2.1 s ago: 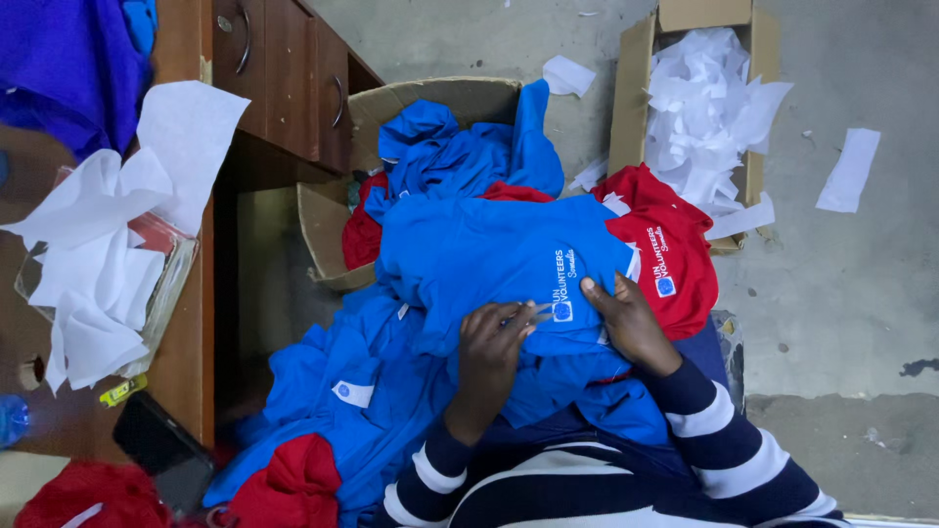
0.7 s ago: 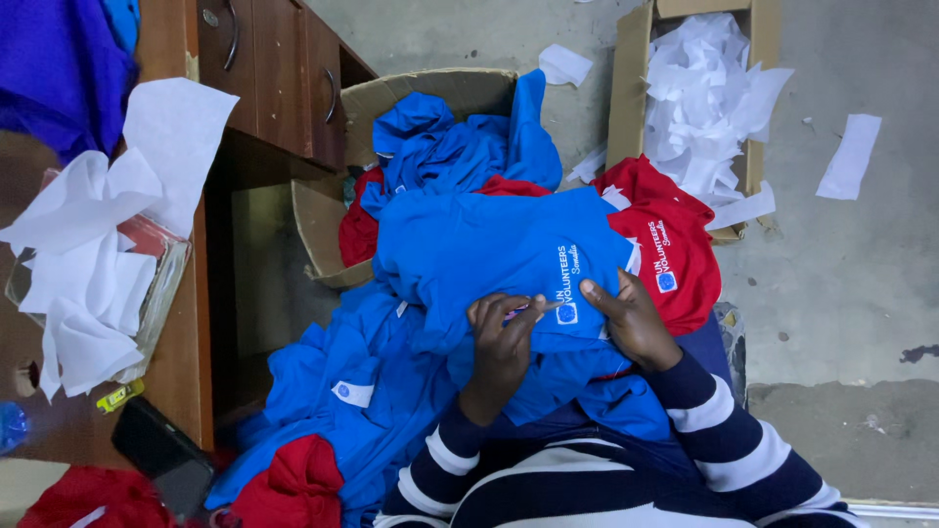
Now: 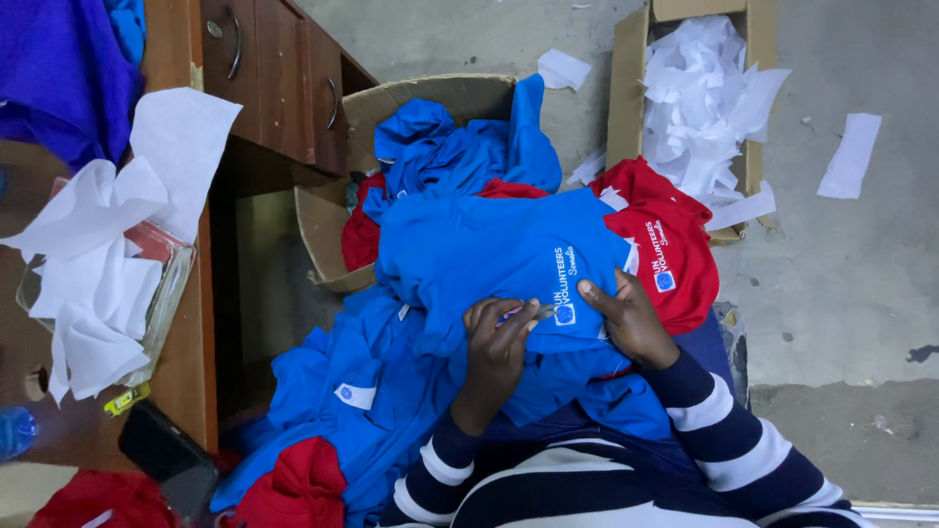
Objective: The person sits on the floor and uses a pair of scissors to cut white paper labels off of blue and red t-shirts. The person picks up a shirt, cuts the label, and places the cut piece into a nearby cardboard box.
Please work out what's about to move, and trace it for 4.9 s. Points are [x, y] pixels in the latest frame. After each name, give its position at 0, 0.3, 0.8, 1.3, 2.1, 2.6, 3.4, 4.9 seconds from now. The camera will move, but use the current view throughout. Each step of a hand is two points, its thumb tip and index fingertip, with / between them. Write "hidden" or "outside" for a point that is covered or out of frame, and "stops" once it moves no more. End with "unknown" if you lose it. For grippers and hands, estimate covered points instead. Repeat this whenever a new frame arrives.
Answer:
left hand: [533, 329]/[540, 310] [533, 328]/[542, 309] [533, 324]/[542, 311] [534, 323]/[541, 308] [538, 333]/[546, 311] [541, 327]/[554, 319] [543, 322]/[554, 309] [165, 380]/[147, 372]
right hand: [576, 280]/[578, 286] [578, 278]/[577, 288] [578, 283]/[572, 286] [573, 282]/[574, 289] [561, 286]/[574, 293] [561, 286]/[576, 293] [563, 287]/[577, 292] [598, 326]/[576, 318]

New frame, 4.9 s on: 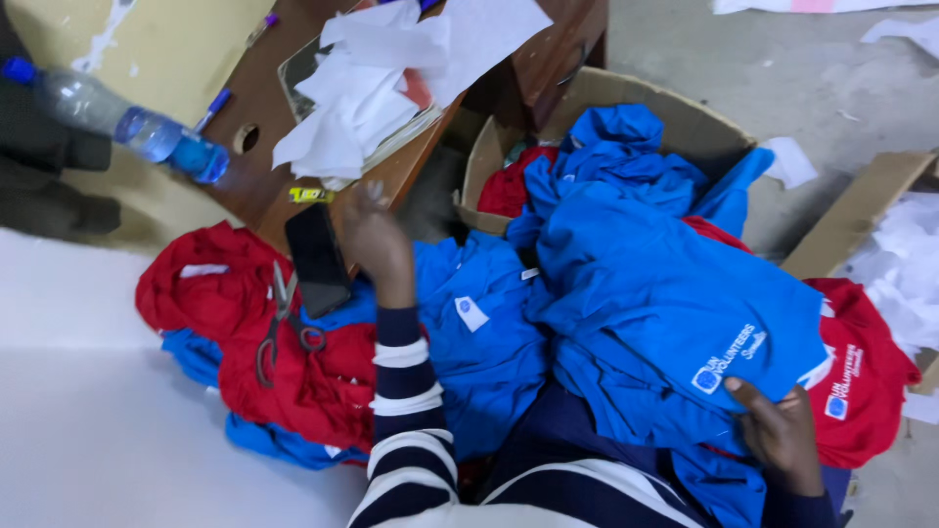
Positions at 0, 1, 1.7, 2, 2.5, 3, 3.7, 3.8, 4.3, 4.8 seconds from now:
blue t-shirt with white logo: [668, 308] [664, 302] [641, 271] [643, 278] [649, 274] [643, 264] [629, 273] [626, 270] [635, 304] [634, 309]
large white backing sheet: hidden [689, 396] [757, 326] [799, 336] [713, 356] [708, 335] [723, 320] [724, 321] [795, 315] [791, 320]
pile of white paper sheets: [357, 95] [357, 95] [357, 95] [357, 95] [357, 95] [357, 95] [348, 68] [351, 62] [342, 82] [342, 82]
left hand: [367, 203]/[360, 189] [658, 401]/[648, 400] [670, 344]/[679, 340] [707, 376]/[723, 336] [634, 387]/[688, 345] [651, 306]/[609, 319] [387, 77]/[361, 75] [381, 69]/[356, 69] [424, 122]/[405, 106] [217, 320]/[239, 332]
right hand: [740, 404]/[728, 383] [750, 345]/[741, 311] [797, 350]/[848, 342] [830, 372]/[869, 352] [777, 429]/[795, 400] [709, 378]/[713, 343] [734, 377]/[728, 352] [736, 379]/[734, 353] [791, 355]/[801, 343] unknown

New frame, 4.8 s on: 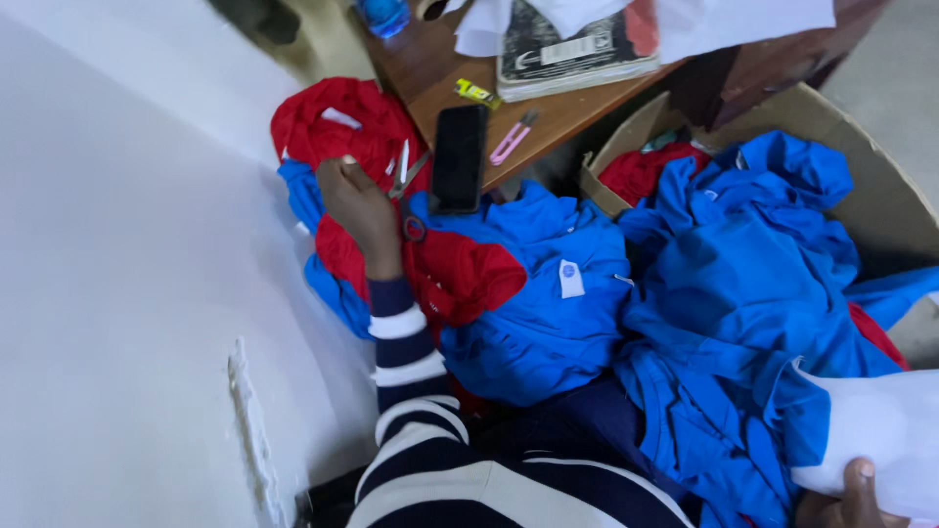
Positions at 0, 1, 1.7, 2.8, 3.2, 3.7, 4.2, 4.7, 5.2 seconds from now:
blue t-shirt with white logo: [731, 352] [726, 360] [744, 316] [721, 322] [724, 330] [724, 322] [734, 312] [734, 309] [739, 303]
large black-handled scissors: [401, 188] [372, 131] [829, 440] [672, 441] [687, 437] [713, 432] [749, 422] [761, 412] [889, 369]
large white backing sheet: [917, 446] [908, 452] [889, 452] [872, 425] [830, 452] [818, 469] [835, 471] [823, 466] [935, 484]
left hand: [360, 177]/[370, 196] [389, 187]/[355, 188] [756, 463]/[777, 411] [622, 476]/[623, 461] [640, 476]/[632, 453] [670, 480]/[664, 445] [719, 476]/[708, 433] [725, 470]/[719, 429] [849, 434]/[849, 393]

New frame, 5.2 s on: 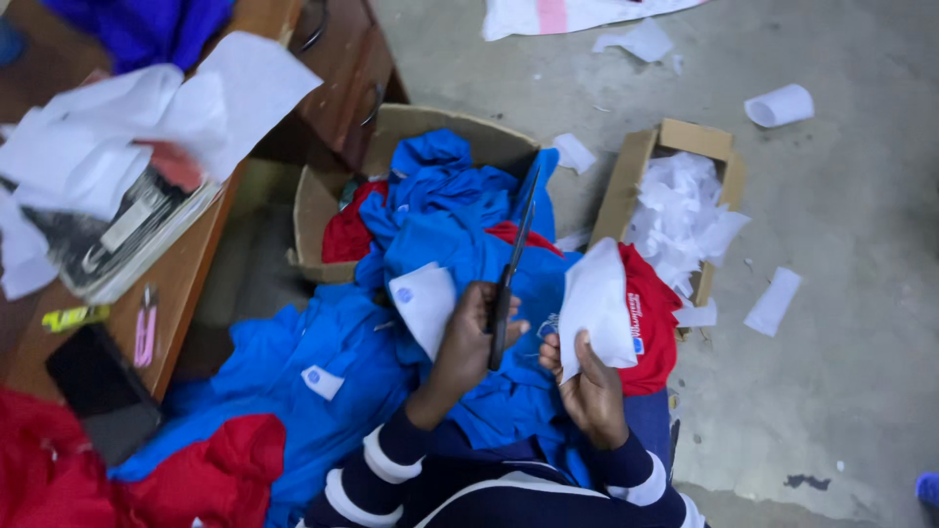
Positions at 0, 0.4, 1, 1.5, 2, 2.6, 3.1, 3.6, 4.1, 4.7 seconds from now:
blue t-shirt with white logo: [448, 279] [448, 279] [448, 279] [448, 279] [448, 279] [448, 279] [448, 279] [448, 279] [448, 279] [458, 300]
large black-handled scissors: [509, 276] [521, 265] [542, 254] [599, 214] [608, 235] [602, 233] [523, 236] outside [20, 245] [324, 290]
large white backing sheet: [597, 308] [600, 313] [589, 302] [634, 272] [709, 253] [721, 256] [579, 293] [106, 211] [41, 216] [41, 216]
left hand: [526, 334]/[508, 308] [571, 322]/[554, 305] [581, 304]/[553, 295] [657, 249]/[627, 246] [640, 279]/[616, 275] [634, 280]/[615, 274] [542, 283]/[517, 268] [71, 278]/[50, 295] [91, 289]/[14, 308] [367, 327]/[346, 312]
right hand: [581, 342]/[550, 343] [583, 337]/[552, 352] [592, 339]/[598, 297] [620, 340]/[647, 275] [710, 263]/[706, 272] [779, 241]/[751, 269] [641, 275]/[647, 270] [480, 323]/[468, 319] [519, 350]/[518, 335] [462, 359]/[448, 360]

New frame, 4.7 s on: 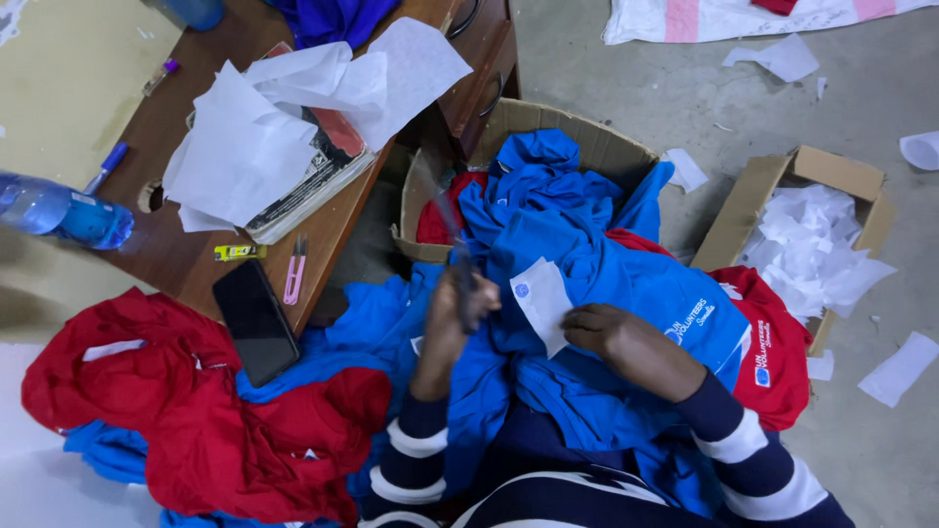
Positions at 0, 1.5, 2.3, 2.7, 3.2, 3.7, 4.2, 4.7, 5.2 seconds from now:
blue t-shirt with white logo: [565, 293] [565, 295] [578, 295] [575, 293] [579, 293] [588, 291] [593, 290] [596, 293] [587, 297]
large black-handled scissors: [459, 257] [592, 283] [605, 405] [599, 382] [621, 369] [610, 381] [603, 385] [619, 390] [623, 397]
narrow white backing strip: [546, 308] [651, 310] [708, 307] [703, 303] [701, 317] [701, 346] [704, 338] [696, 344] [694, 347]
left hand: [492, 299]/[473, 281] [612, 329]/[594, 319] [584, 455]/[584, 435] [574, 437]/[571, 415] [597, 412]/[589, 394] [566, 411]/[564, 395] [571, 434]/[562, 408] [591, 450]/[579, 417] [598, 467]/[587, 434]
right hand: [581, 350]/[566, 348] [623, 368]/[635, 352] [709, 332]/[700, 345] [704, 324]/[697, 342] [690, 348]/[683, 360] [776, 342]/[705, 326] [731, 331]/[724, 310] [707, 349]/[713, 370] [700, 361]/[706, 380]

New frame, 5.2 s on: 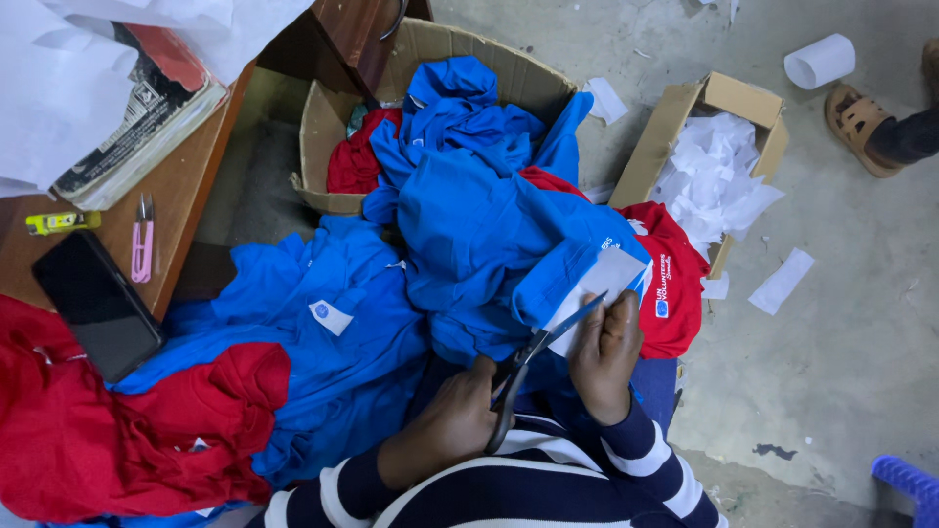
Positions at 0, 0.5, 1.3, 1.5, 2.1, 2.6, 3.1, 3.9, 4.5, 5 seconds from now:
blue t-shirt with white logo: [491, 249] [486, 249] [479, 246] [474, 243] [451, 242] [464, 246] [465, 266] [274, 362] [195, 433] [195, 433]
large black-handled scissors: [531, 349] [535, 355] [503, 341] [507, 336] [485, 300] [490, 219] [374, 244] [360, 271] [351, 287] [533, 259]
narrow white backing strip: [597, 293] [595, 299] [573, 306] [559, 312] [531, 344] [579, 389] hidden hidden [601, 326] [785, 205]
left hand: [507, 421]/[497, 389] [512, 419]/[499, 399] [466, 386]/[467, 366] [473, 391]/[468, 366] [493, 357]/[469, 340] [489, 253]/[465, 232] [459, 323]/[434, 274] outside/[13, 508] [380, 331]/[350, 300] [550, 324]/[535, 294]
right hand: [599, 309]/[605, 328] [593, 329]/[596, 340] [582, 333]/[582, 310] [553, 336]/[551, 321] [535, 360]/[524, 315] [586, 327]/[596, 331] [460, 291]/[476, 245] [386, 375]/[367, 316] [633, 256]/[620, 254] [805, 208]/[809, 207]

